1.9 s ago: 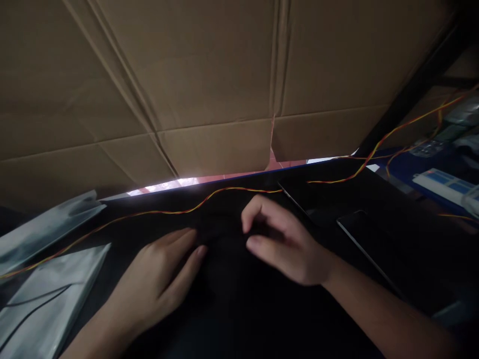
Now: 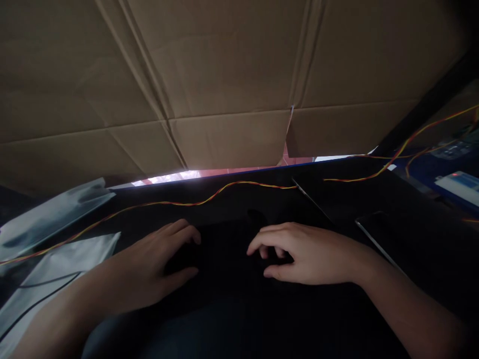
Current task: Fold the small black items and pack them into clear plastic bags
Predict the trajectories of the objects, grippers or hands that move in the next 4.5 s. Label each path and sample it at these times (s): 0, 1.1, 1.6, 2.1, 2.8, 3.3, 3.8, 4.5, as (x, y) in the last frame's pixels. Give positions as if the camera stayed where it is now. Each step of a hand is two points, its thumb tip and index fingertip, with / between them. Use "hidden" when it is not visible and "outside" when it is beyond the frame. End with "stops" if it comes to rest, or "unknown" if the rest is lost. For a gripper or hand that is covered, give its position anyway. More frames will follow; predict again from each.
small black fabric garment: (228, 261) (230, 280) (226, 275) (225, 270) (228, 269) (237, 270) (233, 275) (239, 287)
right hand: (269, 277)/(249, 260) (273, 335)/(267, 324) (252, 255)/(248, 205) (254, 251)/(237, 223) (244, 281)/(234, 226) (269, 206)/(258, 194) (256, 220)/(241, 202) (288, 226)/(269, 242)

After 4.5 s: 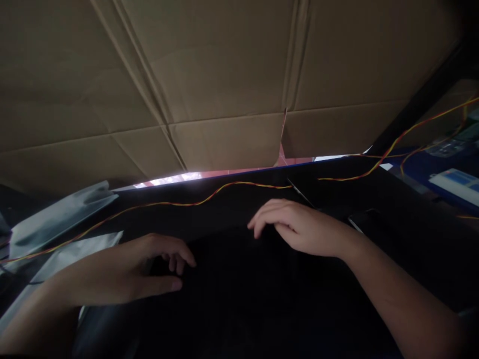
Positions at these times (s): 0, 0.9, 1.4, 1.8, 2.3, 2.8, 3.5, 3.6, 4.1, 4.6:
small black fabric garment: (232, 279) (235, 278) (235, 275) (220, 264) (228, 266) (234, 264) (230, 260) (231, 260) (229, 255) (237, 257)
left hand: (175, 279)/(188, 266) (189, 272)/(189, 279) unknown
right hand: (280, 222)/(260, 237) (273, 247)/(291, 250) (311, 304)/(295, 303) (285, 254)/(284, 244) (291, 239)/(302, 226) (309, 242)/(305, 234) (256, 256)/(248, 215) (257, 279)/(241, 220) (316, 208)/(306, 195) (321, 235)/(329, 234)

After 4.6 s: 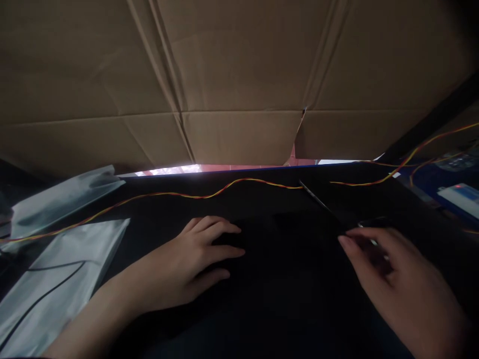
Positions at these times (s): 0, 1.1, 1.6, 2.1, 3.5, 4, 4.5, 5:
small black fabric garment: (251, 254) (241, 264) (243, 260) (247, 263) (205, 281) (233, 259) (255, 248) (258, 247)
frosted zip bag with barcode label: (64, 277) (64, 277) (64, 277) (64, 277) (64, 277) (71, 295) (132, 276) (196, 265)
left hand: (222, 268)/(246, 256) (223, 257)/(230, 249) (221, 257)/(229, 255) (221, 256)/(241, 238) (205, 216)/(208, 224) (126, 243)/(98, 256) (166, 254)/(174, 235) (226, 229)/(225, 250)
right hand: (341, 240)/(344, 239) (271, 280)/(254, 259) (275, 252)/(275, 222) (290, 256)/(279, 252) (255, 281)/(228, 285) (215, 305)/(206, 276) (263, 214)/(250, 220) (238, 244)/(236, 241)

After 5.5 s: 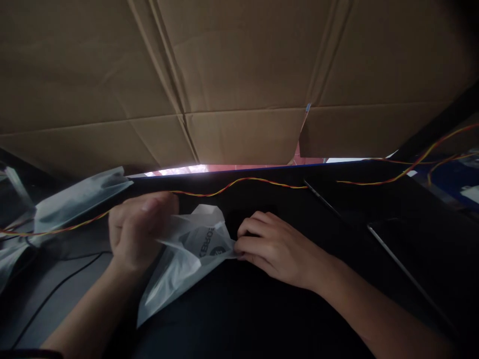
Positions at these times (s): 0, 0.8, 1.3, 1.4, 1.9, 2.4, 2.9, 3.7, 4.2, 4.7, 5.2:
small black fabric garment: (247, 234) (250, 228) (229, 255) (230, 257) (231, 268) (232, 280) (231, 261) (232, 267) (228, 267) (228, 262) (231, 257)
frosted zip bag with barcode label: (187, 257) (191, 265) (203, 248) (206, 262) (208, 270) (227, 269) (221, 260) (220, 263) (213, 266) (218, 259) (220, 258)
left hand: (166, 203)/(152, 239) (210, 211)/(199, 239) (233, 234)/(227, 257) (237, 238)/(230, 260) (246, 269)/(246, 274) (225, 341)/(261, 231) (240, 297)/(253, 220) (238, 298)/(253, 224) (224, 308)/(244, 214) (221, 312)/(240, 212) (229, 291)/(239, 211)
right hand: (239, 251)/(239, 256) (252, 235)/(241, 216) (226, 274)/(221, 257) (224, 298)/(225, 284) (211, 306)/(188, 291) (216, 317)/(203, 294) (232, 285)/(221, 274) (232, 290)/(210, 267) (232, 270)/(225, 260) (245, 254)/(242, 226) (248, 255)/(249, 234)

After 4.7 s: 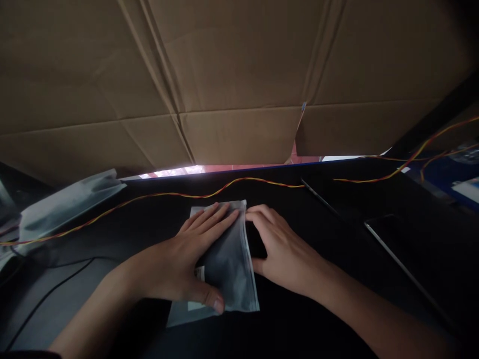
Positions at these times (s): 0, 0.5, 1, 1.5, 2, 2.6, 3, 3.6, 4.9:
small black fabric garment: (226, 265) (229, 260) (230, 283) (214, 311) (213, 299) (201, 271) hidden hidden hidden
frosted zip bag with barcode label: (216, 263) (217, 262) (228, 293) (210, 319) (210, 309) (195, 286) (143, 293) (46, 307) hidden
left hand: (220, 318)/(237, 213) (228, 296)/(236, 212) (230, 227)/(233, 214) (237, 244)/(231, 249) (230, 227)/(225, 243) (209, 214)/(207, 202) unknown
right hand: (244, 256)/(240, 227) (247, 256)/(248, 235) (254, 230)/(244, 229) (242, 245)/(246, 253) (239, 247)/(244, 255) (236, 289)/(254, 297) (246, 236)/(264, 249) (252, 230)/(256, 238) (249, 238)/(245, 209)

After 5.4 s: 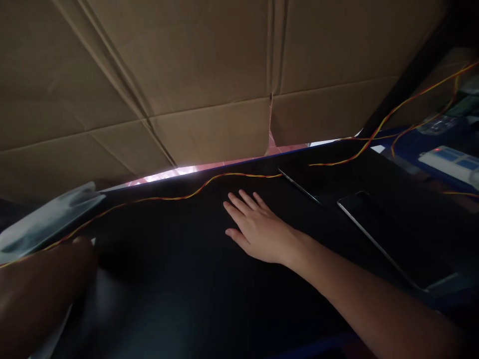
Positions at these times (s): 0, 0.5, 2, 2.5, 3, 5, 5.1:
small black fabric garment: hidden hidden (182, 251) (211, 252) (210, 259) (224, 216) (223, 215)
frosted zip bag with barcode label: hidden hidden (178, 257) (202, 265) (202, 269) (69, 267) (69, 267)
right hand: (226, 231)/(223, 205) (226, 232)/(223, 204) (208, 234)/(207, 246) (238, 213)/(231, 216) (218, 241)/(212, 233) (245, 201)/(244, 197) (260, 189)/(248, 182)

